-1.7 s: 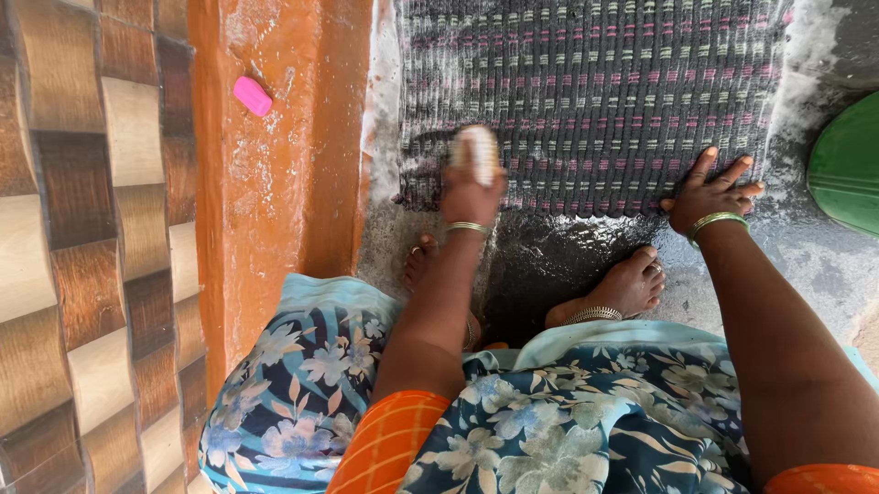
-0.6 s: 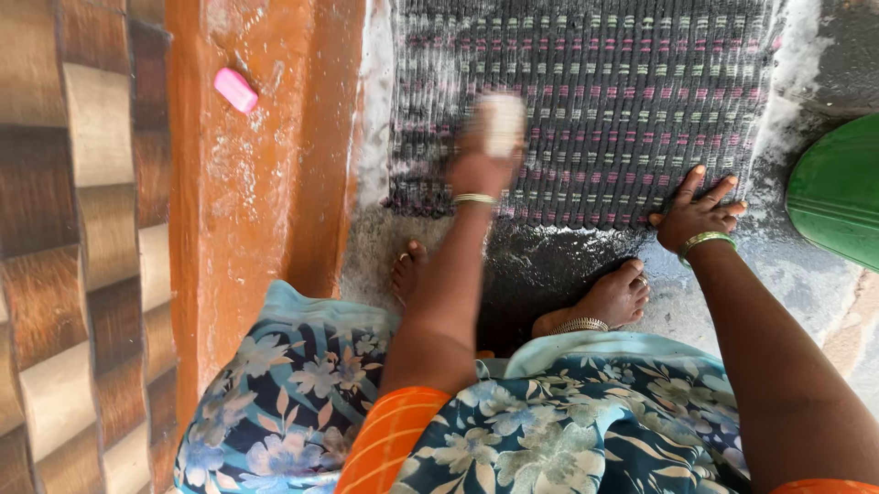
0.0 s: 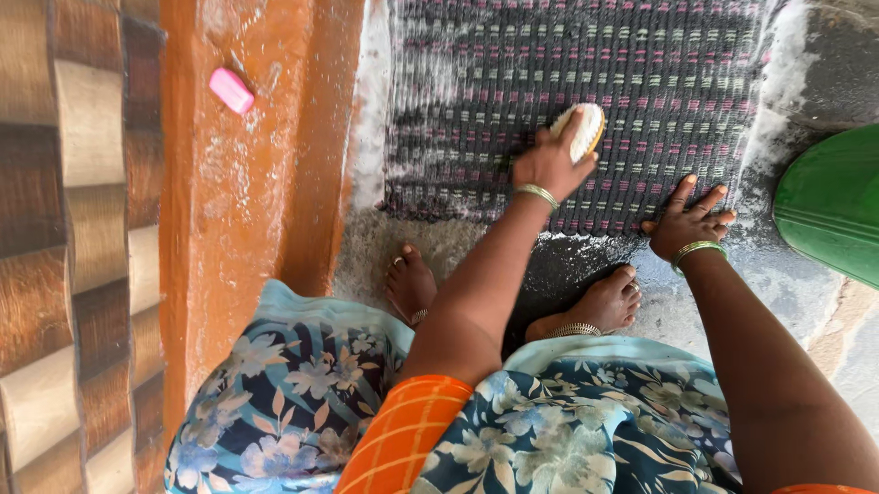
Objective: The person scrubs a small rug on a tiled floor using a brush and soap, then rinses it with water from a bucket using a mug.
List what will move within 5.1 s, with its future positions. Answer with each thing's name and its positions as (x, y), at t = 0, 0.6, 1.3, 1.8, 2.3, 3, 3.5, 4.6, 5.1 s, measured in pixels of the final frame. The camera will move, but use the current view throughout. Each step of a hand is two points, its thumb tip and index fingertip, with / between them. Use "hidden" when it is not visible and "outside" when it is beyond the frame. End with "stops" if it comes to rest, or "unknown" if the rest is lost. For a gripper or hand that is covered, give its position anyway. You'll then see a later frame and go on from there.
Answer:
oval scrub brush with orange back: (578, 133) (394, 97) (518, 62) (590, 107) (434, 130) (471, 104) (419, 77) (532, 90) (464, 111)
left hand: (592, 159)/(569, 108) (402, 106)/(391, 123) (513, 107)/(510, 59) (600, 149)/(601, 86) (461, 148)/(417, 122) (487, 137)/(454, 80) (443, 108)/(401, 60) (543, 135)/(530, 77) (484, 139)/(453, 93)

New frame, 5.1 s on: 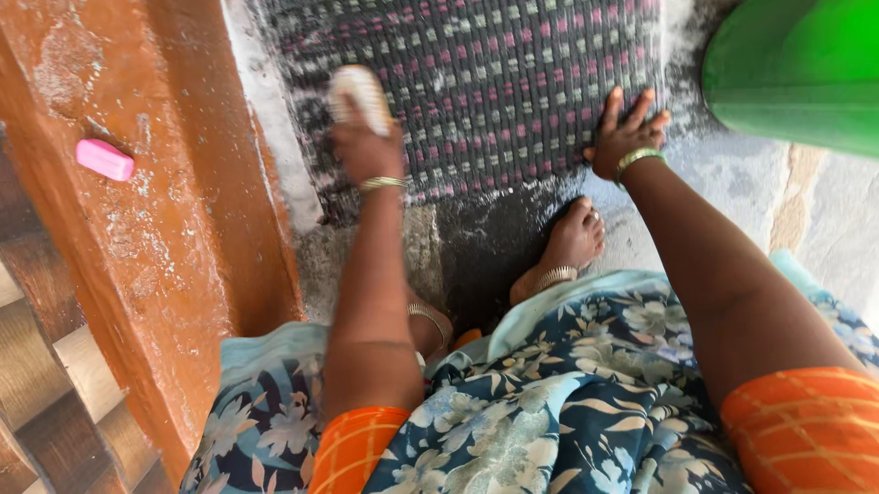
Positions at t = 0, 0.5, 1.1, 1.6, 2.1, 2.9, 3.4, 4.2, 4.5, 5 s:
oval scrub brush with orange back: (361, 104) (367, 167) (449, 183) (503, 184) (377, 191) (421, 154) (343, 157) (301, 128) (466, 115) (298, 126)
left hand: (394, 124)/(342, 90) (394, 189)/(353, 157) (470, 205)/(446, 196) (523, 216)/(495, 175) (410, 195)/(362, 185) (457, 176)/(409, 153) (373, 175)/(318, 147) (336, 136)/(275, 120) (485, 149)/(457, 103) (340, 140)/(276, 120)
right hand: (585, 149)/(620, 90) (579, 141)/(565, 83) (579, 136)/(557, 81) (565, 135)/(555, 82) (532, 146)/(552, 81) (533, 131)/(567, 82) (530, 126)/(564, 80) (527, 104)/(558, 55) stops

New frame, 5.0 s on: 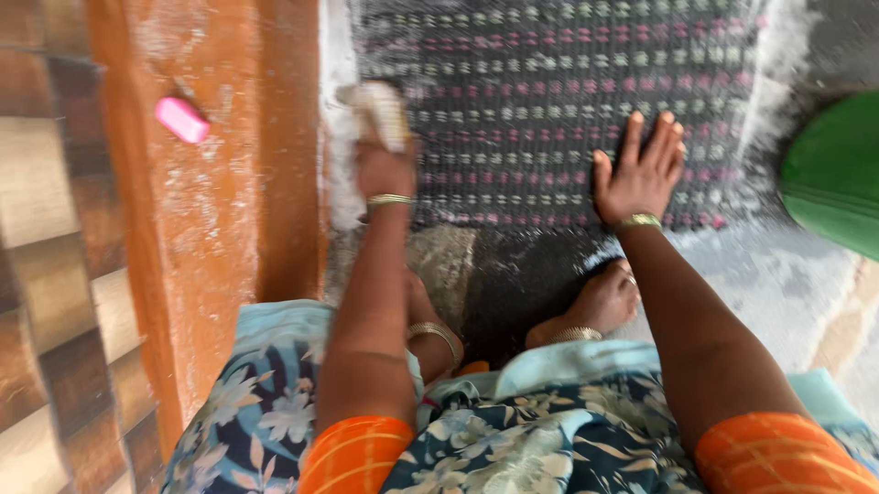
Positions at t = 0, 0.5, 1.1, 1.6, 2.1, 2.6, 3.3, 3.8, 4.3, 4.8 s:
oval scrub brush with orange back: (379, 117) (473, 34) (567, 37) (447, 72) (375, 63) (423, 108) (359, 159) (533, 176) (620, 119) (398, 92)
left hand: (413, 139)/(361, 106) (503, 80)/(459, 60) (577, 88)/(555, 19) (474, 108)/(427, 85) (402, 77)/(347, 55) (452, 132)/(396, 102) (388, 172)/(339, 159) (531, 210)/(514, 168) (398, 135)/(375, 135) (355, 124)/(355, 129)
right hand: (600, 152)/(642, 115) (600, 158)/(641, 121) (601, 156)/(642, 118) (599, 155)/(640, 117) (603, 152)/(644, 113) (600, 153)/(640, 116) (597, 152)/(636, 115) (514, 169)/(546, 131) (578, 136)/(641, 97) (422, 118)/(422, 81)

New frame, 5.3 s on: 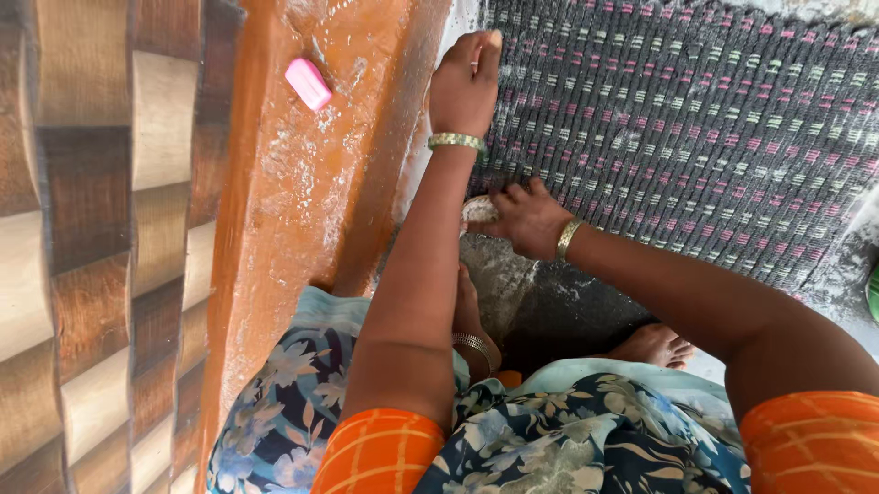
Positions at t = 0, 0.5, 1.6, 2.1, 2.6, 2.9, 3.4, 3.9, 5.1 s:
oval scrub brush with orange back: (488, 213) (486, 133) (498, 19) (515, 164) (516, 211) (545, 51) (555, 237) (596, 225) (814, 176)
left hand: (488, 42)/(484, 32) (548, 255)/(543, 216) (496, 225)/(464, 163) (484, 223)/(474, 155) (465, 206)/(475, 147) (466, 206)/(474, 147) (464, 202)/(486, 139) (469, 205)/(478, 150) (491, 233)/(486, 149)
right hand: (520, 231)/(482, 207) (497, 159)/(486, 125) (505, 63)/(483, 17) (542, 193)/(505, 167) (534, 237)/(501, 218) (550, 83)/(538, 30) (573, 270)/(549, 238) (586, 260)/(596, 249) (769, 190)/(840, 165)

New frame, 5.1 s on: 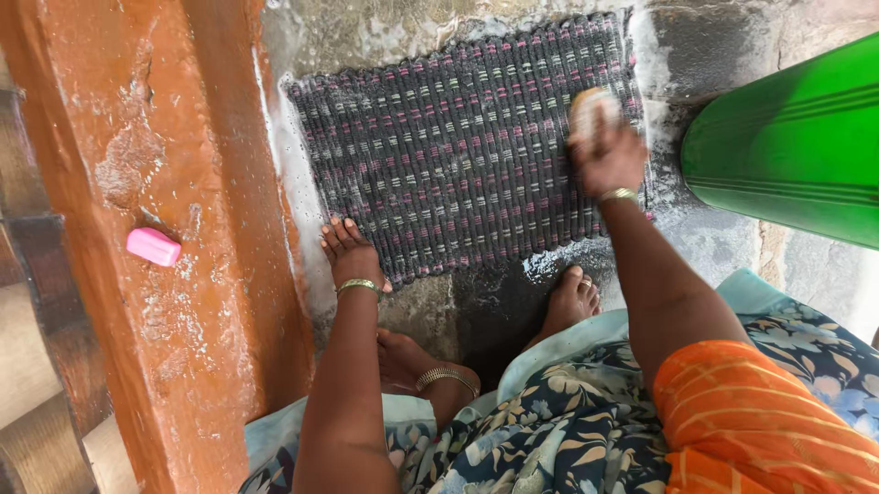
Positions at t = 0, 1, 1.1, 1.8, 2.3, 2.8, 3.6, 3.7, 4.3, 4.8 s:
oval scrub brush with orange back: (595, 119) (606, 49) (530, 45) (578, 36) (411, 236) (621, 126) (625, 193) (549, 195) (623, 188) (621, 63)
left hand: (388, 287)/(344, 221) (384, 286)/(339, 218) (383, 287)/(340, 218) (386, 284)/(340, 216) (384, 287)/(342, 220) (387, 290)/(347, 221) (411, 264)/(345, 218) (419, 256)/(344, 218) (423, 247)/(342, 215) (418, 253)/(338, 219)
right hand: (573, 144)/(606, 104) (571, 67)/(618, 29) (507, 76)/(542, 56) (563, 61)/(587, 25) (421, 265)/(407, 244) (594, 146)/(630, 121) (599, 203)/(635, 184) (535, 218)/(544, 219) (595, 196)/(637, 173) (591, 83)/(631, 42)

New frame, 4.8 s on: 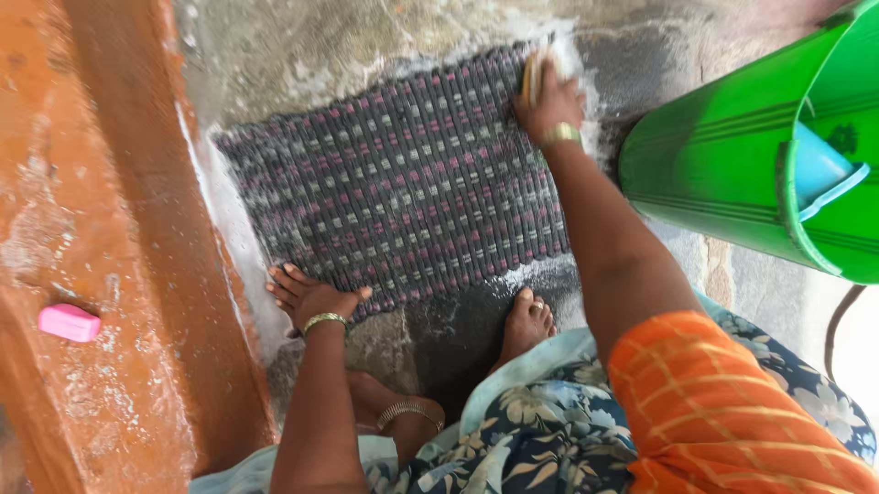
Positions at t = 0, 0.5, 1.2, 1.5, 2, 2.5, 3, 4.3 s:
oval scrub brush with orange back: (541, 80) (559, 155) (404, 253) (520, 173) (398, 251) (475, 180) (312, 285) (378, 336)
blue plastic mug: (823, 170) (823, 170) hidden hidden hidden hidden hidden (795, 310)
left hand: (369, 291)/(283, 268) (373, 289)/(285, 267) (366, 293)/(282, 275) (365, 297)/(281, 277) (368, 299)/(284, 279) (367, 300)/(281, 281) (368, 300)/(284, 272) (467, 375)/(399, 315)
right hand: (516, 102)/(547, 58) (530, 161)/(578, 139) (430, 274)/(422, 245) (523, 185)/(559, 132) (421, 263)/(420, 206) (479, 203)/(501, 149) (351, 301)/(322, 257) outside

